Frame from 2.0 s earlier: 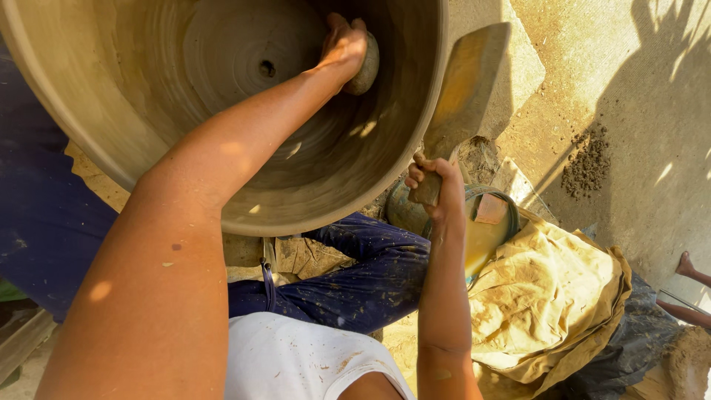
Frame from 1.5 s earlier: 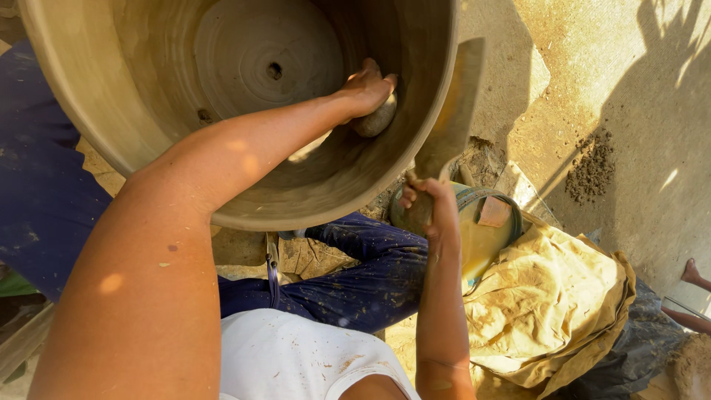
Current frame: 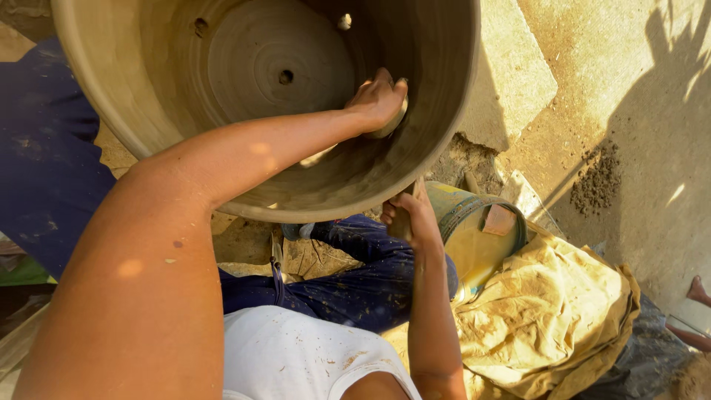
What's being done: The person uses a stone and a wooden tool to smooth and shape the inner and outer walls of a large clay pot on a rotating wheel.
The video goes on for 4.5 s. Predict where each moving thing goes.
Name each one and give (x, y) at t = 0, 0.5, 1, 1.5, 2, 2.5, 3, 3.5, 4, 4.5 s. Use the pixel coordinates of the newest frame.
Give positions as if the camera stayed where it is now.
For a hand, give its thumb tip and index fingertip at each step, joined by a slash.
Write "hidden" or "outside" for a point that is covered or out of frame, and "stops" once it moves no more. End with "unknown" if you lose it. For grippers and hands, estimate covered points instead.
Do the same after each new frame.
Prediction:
large clay pot: (270, 69) (272, 79) (265, 68) (275, 69) (284, 75) (286, 84) (277, 76) (267, 74) (256, 61) (221, 178)
round smoothing stone: (391, 114) (380, 95) (403, 96) (391, 91) (396, 73) (416, 87) (399, 83) (408, 73) (381, 51) outside
flat wooden paddle: (404, 213) (454, 157) (397, 212) (431, 195) (483, 122) (421, 210) (455, 160) (418, 200) (473, 125) (520, 280)
left hand: (400, 84)/(384, 84) (389, 57)/(374, 66) (401, 48)/(384, 51) (394, 39)/(376, 44) (395, 32)/(375, 35) (412, 34)/(388, 33) (403, 35)/(381, 30) (408, 40)/(390, 34) (393, 35)/(375, 25) outside
right hand: (397, 201)/(400, 177) (419, 192)/(420, 187) (414, 171)/(415, 159) (423, 187)/(424, 170) (434, 176)/(432, 166) (431, 176)/(435, 160) (440, 183)/(440, 159) (415, 174)/(420, 149) (437, 181)/(445, 158) (473, 260)/(519, 250)

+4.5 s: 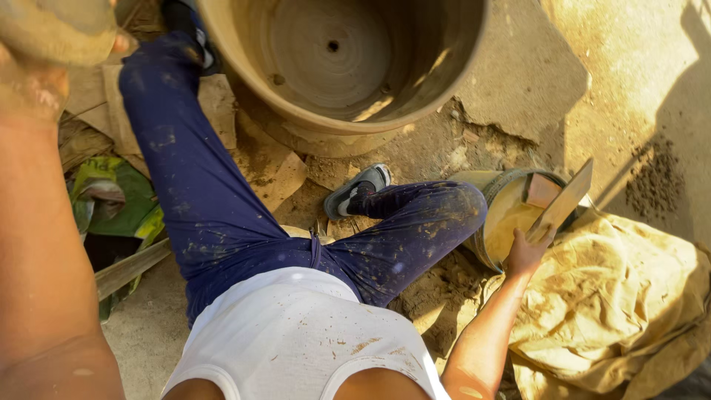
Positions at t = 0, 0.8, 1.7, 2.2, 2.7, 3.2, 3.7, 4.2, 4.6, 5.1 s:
large clay pot: (339, 47) (339, 47) outside (378, 25) (334, 40) (339, 49) (343, 48) (343, 42) (347, 49) (350, 48)
round smoothing stone: (58, 24) (85, 212) (214, 158) (197, 170) hidden hidden hidden hidden hidden hidden
flat wooden paddle: (562, 200) (540, 185) hidden hidden (485, 198) stops
left hand: outside (81, 172)/(100, 169) (195, 148)/(176, 150) (208, 168)/(195, 159) outside outside outside outside outside outside
right hand: (517, 220)/(563, 211) (494, 178)/(543, 181) (551, 76)/(547, 48) (502, 97)/(529, 68) (576, 106)/(553, 68) (560, 74)/(545, 32) (513, 75)/(513, 38) (533, 78)/(519, 38) (544, 30)/(504, 20) (554, 38)/(547, 3)

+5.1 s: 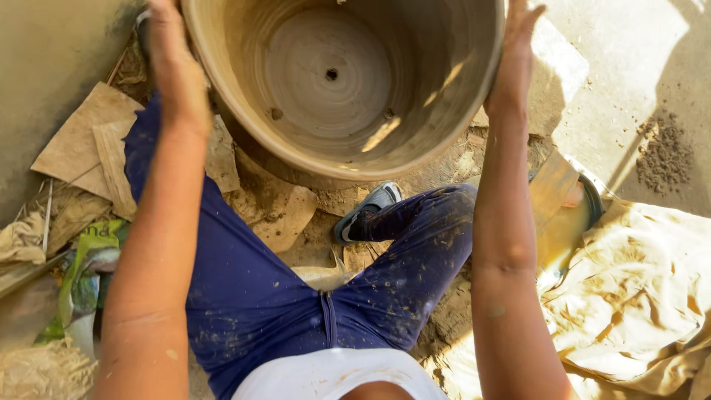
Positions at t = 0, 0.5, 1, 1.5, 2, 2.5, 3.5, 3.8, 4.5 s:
large clay pot: (339, 69) (338, 70) (335, 67) (339, 65) (325, 54) (339, 60) stops
left hand: (155, 20)/outside (193, 38)/(186, 2) (153, 23)/outside (184, 31)/outside (168, 51)/(162, 12) (140, 11)/outside outside (156, 7)/outside (195, 23)/outside
right hand: (539, 22)/outside (513, 24)/outside (550, 67)/(515, 34) (505, 76)/(501, 49) (512, 41)/(495, 11) (569, 17)/outside outside outside (503, 3)/outside

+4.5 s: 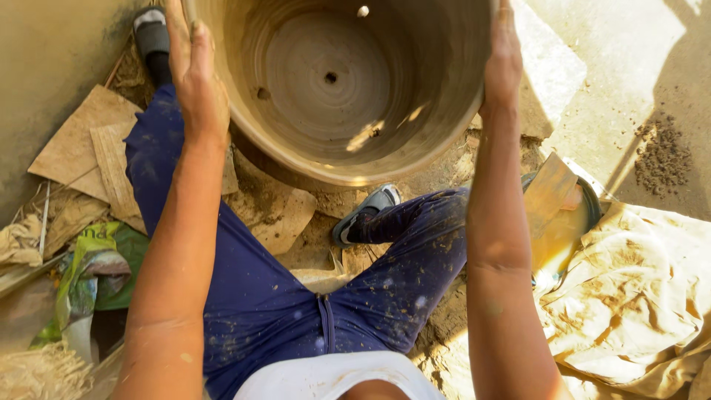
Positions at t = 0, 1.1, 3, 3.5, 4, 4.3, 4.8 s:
large clay pot: (339, 72) (338, 104) stops
clear drinking cup: hidden hidden outside outside (230, 395) outside outside
left hand: (201, 30)/outside (58, 189)/(52, 179) outside outside outside/(249, 399) outside outside
right hand: (504, 20)/outside (611, 171)/(592, 148) unknown

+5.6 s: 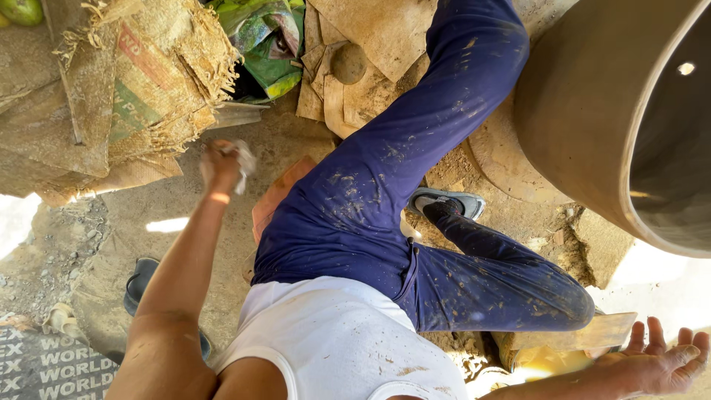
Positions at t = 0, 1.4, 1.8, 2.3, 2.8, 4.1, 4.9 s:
large clay pot: (628, 117) (628, 117) (609, 140) hidden hidden (604, 127) (616, 102)
round smoothing stone: (348, 63) hidden hidden hidden hidden (329, 68) (314, 20)
flat wooden paddle: (578, 333) (578, 333) (578, 333) (581, 342) (537, 334) (531, 266) (581, 282)
left hand: (234, 150)/(236, 146) (330, 65)/(324, 62) outside unknown
right hand: (694, 354)/(706, 338) outside/(676, 376) outside (557, 319)/(576, 340) (484, 327)/(517, 350) (563, 265)/(560, 253) (538, 259)/(533, 255)

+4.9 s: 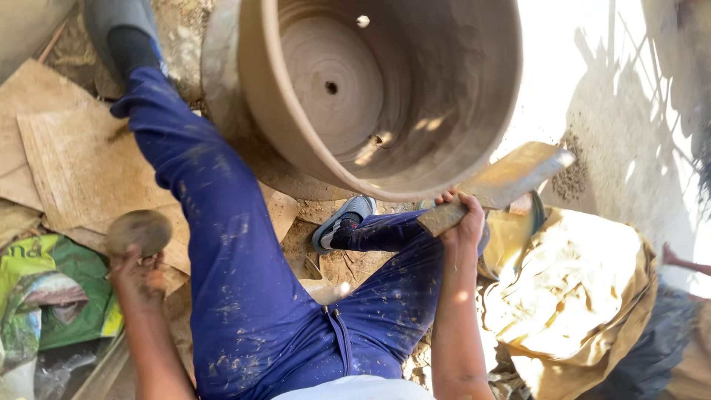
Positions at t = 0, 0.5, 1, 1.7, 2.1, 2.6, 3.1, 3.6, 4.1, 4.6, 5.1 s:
large clay pot: (372, 87) (372, 87) (372, 87) (339, 102) (346, 104) (341, 100) (344, 101) (341, 105) (336, 106) (334, 102) (341, 105)
round smoothing stone: (139, 236) (112, 259) (452, 169) (455, 164) (464, 155) (460, 153) (462, 145) (467, 148) (449, 148) (456, 153) (452, 149)
flat wooden paddle: (502, 183) (521, 208) (489, 199) (454, 170) (453, 180) (436, 167) (453, 192) (442, 184) (442, 175) (428, 173) (451, 196)
left hand: (135, 243)/(118, 232) (1, 358)/(68, 216) (473, 142)/(465, 133) (471, 132)/(470, 135) (478, 132)/(478, 133) (475, 125)/(471, 131) (481, 121)/(471, 123) (490, 126)/(477, 126) (474, 116)/(462, 120) (477, 126)/(469, 128) (468, 126)/(461, 134)
right hand: (462, 195)/(457, 193) (448, 212)/(446, 203) (412, 209)/(421, 202) (394, 205)/(427, 186) (390, 208)/(430, 185) (381, 205)/(417, 182) (383, 208)/(421, 186) (381, 203)/(418, 180) (386, 205)/(426, 178) (379, 209)/(399, 185) (390, 207)/(420, 184)

